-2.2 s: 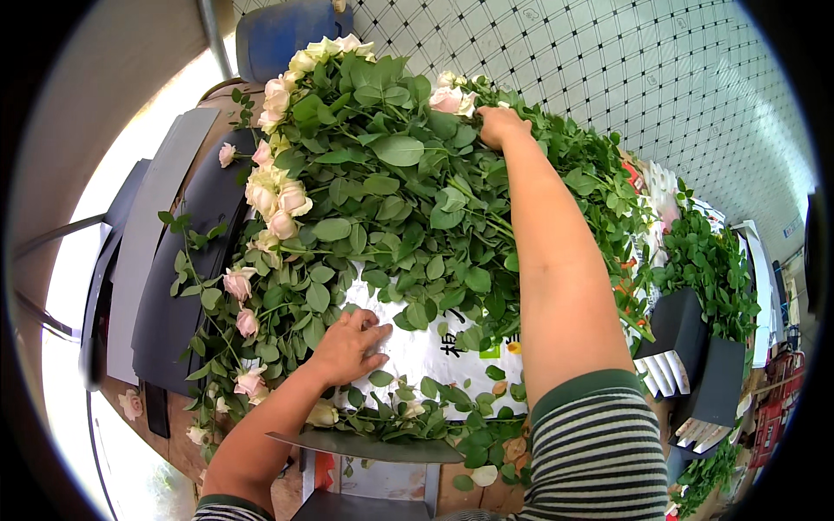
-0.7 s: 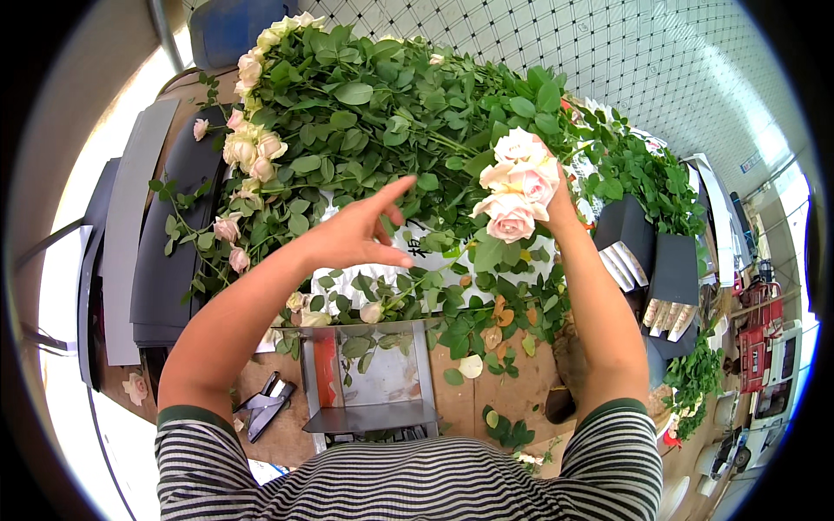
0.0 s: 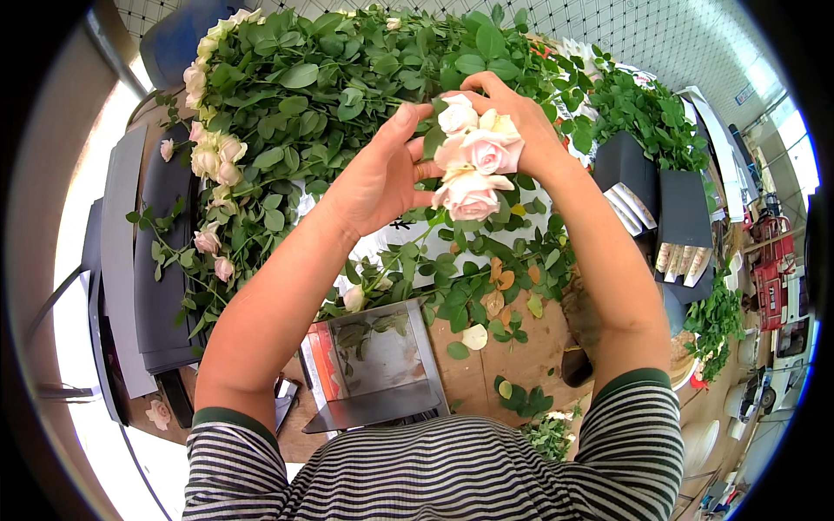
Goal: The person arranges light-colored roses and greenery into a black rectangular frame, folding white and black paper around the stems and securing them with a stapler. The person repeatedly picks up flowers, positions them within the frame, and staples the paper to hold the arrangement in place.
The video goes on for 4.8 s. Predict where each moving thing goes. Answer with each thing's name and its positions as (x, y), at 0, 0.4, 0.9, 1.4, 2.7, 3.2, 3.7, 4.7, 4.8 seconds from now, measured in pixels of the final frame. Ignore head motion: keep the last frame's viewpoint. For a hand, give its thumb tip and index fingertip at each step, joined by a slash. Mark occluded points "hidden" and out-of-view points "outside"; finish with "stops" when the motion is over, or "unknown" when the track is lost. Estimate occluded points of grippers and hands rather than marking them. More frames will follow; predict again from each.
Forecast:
bunch of pale pink roses: (476, 156) (423, 193) (452, 202) (481, 88) (431, 55) hidden hidden hidden hidden
open pink rose: hidden hidden hidden hidden (432, 177) (391, 175) (428, 186) stops
cream rosebud with leafy stem: (353, 298) (353, 298) (353, 298) (353, 298) (353, 298) (353, 298) (346, 295) (515, 356) (496, 212)
left hand: (431, 120)/(447, 114) (417, 158)/(419, 145) (431, 131)/(440, 166) (397, 74)/(434, 90) outside/(443, 9) (406, 148)/(391, 117) (396, 270)/(383, 269) (561, 278)/(546, 310) (377, 210)/(419, 238)
right hand: (470, 129)/(458, 93) (491, 79)/(480, 47) (484, 201)/(475, 168) (482, 97)/(478, 73) (481, 62)/(483, 30) unknown

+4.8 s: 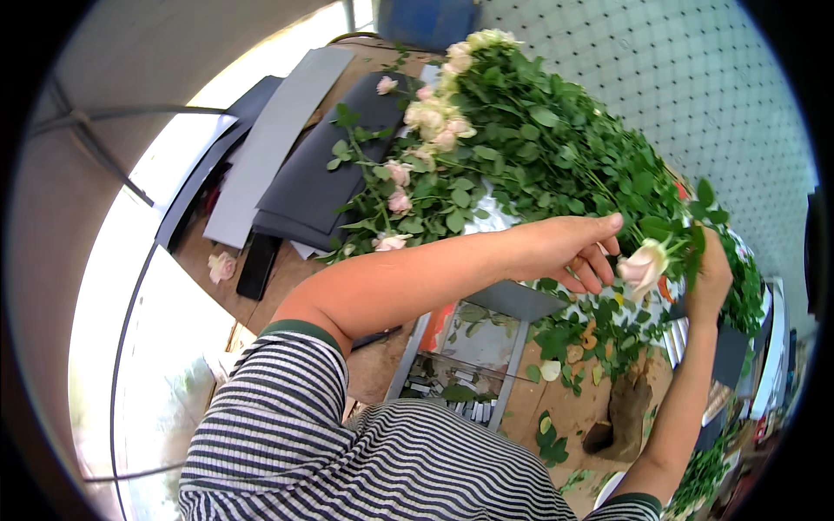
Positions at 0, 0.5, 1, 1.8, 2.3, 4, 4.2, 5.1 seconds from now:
cream rosebud with leafy stem: (644, 267) (556, 117) (483, 206) stops
stack of black paper sheets: (323, 163) (323, 163) (335, 168) (326, 180) (312, 147) (299, 170) stops
black corrugated paper sheet: hidden hidden hidden hidden hidden (481, 343) (503, 325) (509, 318)
left hand: (613, 223)/(607, 256) (269, 220)/(268, 201) (292, 202)/(267, 203) (293, 212)/(291, 215) (266, 141)/(260, 146) (361, 172)/(397, 176) (442, 264)/(454, 250) (265, 209)/(258, 207)
right hand: (694, 246)/(692, 223) (596, 163)/(594, 142) (562, 179)/(558, 152) (362, 248)/(345, 213) (363, 174)/(372, 139) (623, 379)/(628, 372) (642, 400)/(647, 391) (512, 368)/(505, 335)

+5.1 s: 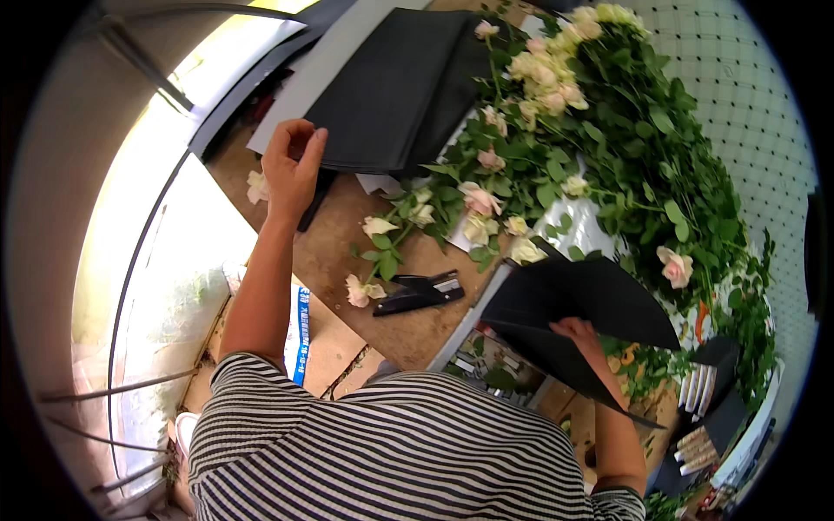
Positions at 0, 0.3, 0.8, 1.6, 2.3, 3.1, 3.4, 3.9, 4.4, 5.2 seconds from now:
black corrugated paper sheet: (567, 313) (557, 319) (559, 314) (545, 349) stops
long white paper sheet: (319, 65) (333, 45) (309, 36) (803, 254) (642, 252) (577, 257) (576, 249) (573, 209) (555, 160) (587, 206)
left hand: (326, 133)/(316, 128) (293, 145)/(271, 115) (278, 114)/(259, 59) (701, 276)/(792, 209) (553, 292)/(548, 315) (476, 353)/(474, 335) (470, 350)/(466, 327) (461, 340)/(528, 313) (516, 341)/(538, 290) (536, 316)/(543, 291)

